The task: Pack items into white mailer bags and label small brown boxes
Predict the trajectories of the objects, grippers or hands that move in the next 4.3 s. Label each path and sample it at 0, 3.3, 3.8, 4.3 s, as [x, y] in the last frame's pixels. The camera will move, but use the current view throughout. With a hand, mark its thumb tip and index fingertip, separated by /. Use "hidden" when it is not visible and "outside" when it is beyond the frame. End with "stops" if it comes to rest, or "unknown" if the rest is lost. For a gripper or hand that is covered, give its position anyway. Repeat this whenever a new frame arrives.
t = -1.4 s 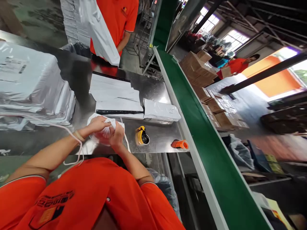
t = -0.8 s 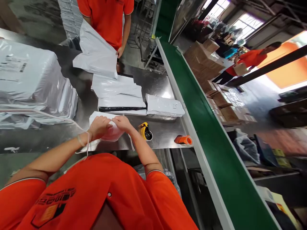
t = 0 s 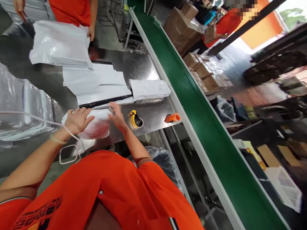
white mailer bag parcel: [92, 124] [97, 125] [92, 128] [86, 132]
yellow tape dispenser: [136, 119] [129, 132] [119, 134] [84, 129]
left hand: [92, 117]/[91, 112] [83, 131]/[91, 111] [79, 132]/[84, 115] [69, 138]/[79, 114]
right hand: [110, 114]/[111, 112] [134, 136]/[137, 138] [125, 137]/[127, 137] [85, 128]/[89, 132]

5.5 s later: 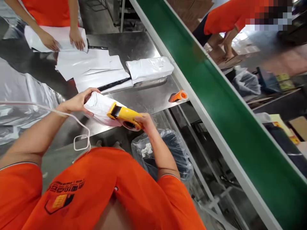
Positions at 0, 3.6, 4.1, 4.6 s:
white mailer bag parcel: [103, 109] [105, 112] [108, 113] [112, 115]
yellow tape dispenser: [125, 116] [119, 132] [117, 144] [116, 143]
left hand: [95, 115]/[101, 94] [108, 122]/[97, 115] unknown
right hand: [131, 118]/[133, 122] [118, 137]/[122, 144] [116, 151]/[118, 156] [114, 145]/[116, 151]

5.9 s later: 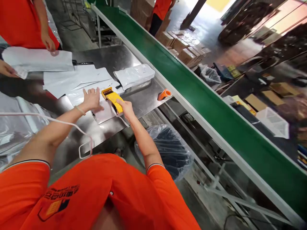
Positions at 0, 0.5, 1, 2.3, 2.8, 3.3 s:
white mailer bag parcel: [98, 104] [101, 116] [102, 126] [107, 131] [105, 128] hidden
yellow tape dispenser: [113, 100] [119, 122] [111, 129] hidden [123, 143] [141, 136]
right hand: [113, 96]/[117, 105] [119, 125]/[123, 131] [111, 130]/[114, 133] unknown

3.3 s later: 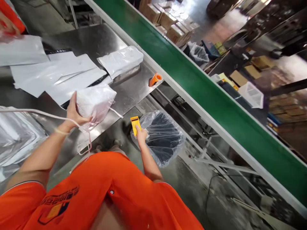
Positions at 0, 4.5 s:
yellow tape dispenser: [136, 126] [125, 100]
right hand: [136, 125]/[135, 132] [136, 45]/[140, 51]

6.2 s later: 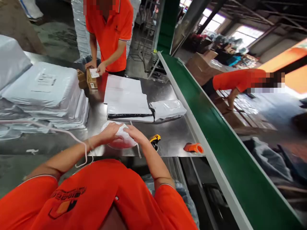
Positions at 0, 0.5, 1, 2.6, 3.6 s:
yellow tape dispenser: [154, 142] [154, 142] [154, 142] [153, 131] [131, 131]
left hand: [121, 138]/[122, 129] [124, 128]/[118, 131] [118, 133]/[117, 133] [121, 124]/[122, 122] [124, 118]/[122, 127]
right hand: [120, 128]/[120, 130] [119, 132]/[123, 127] [120, 128]/[121, 134] [155, 133]/[154, 136] [137, 138]/[136, 138]

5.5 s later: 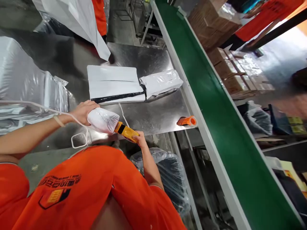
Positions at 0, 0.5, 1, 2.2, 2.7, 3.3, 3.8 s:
yellow tape dispenser: [127, 132] [120, 135] [112, 139] hidden [116, 128] [126, 148] [121, 136]
white mailer bag parcel: [103, 120] [94, 122] [98, 122] [99, 125] [101, 121] [98, 117] [93, 113]
left hand: [92, 121]/[100, 109] [78, 121]/[74, 98] [85, 122]/[95, 107] [90, 127]/[100, 95] [96, 122]/[108, 109] [90, 118]/[97, 103] [77, 107]/[86, 92]

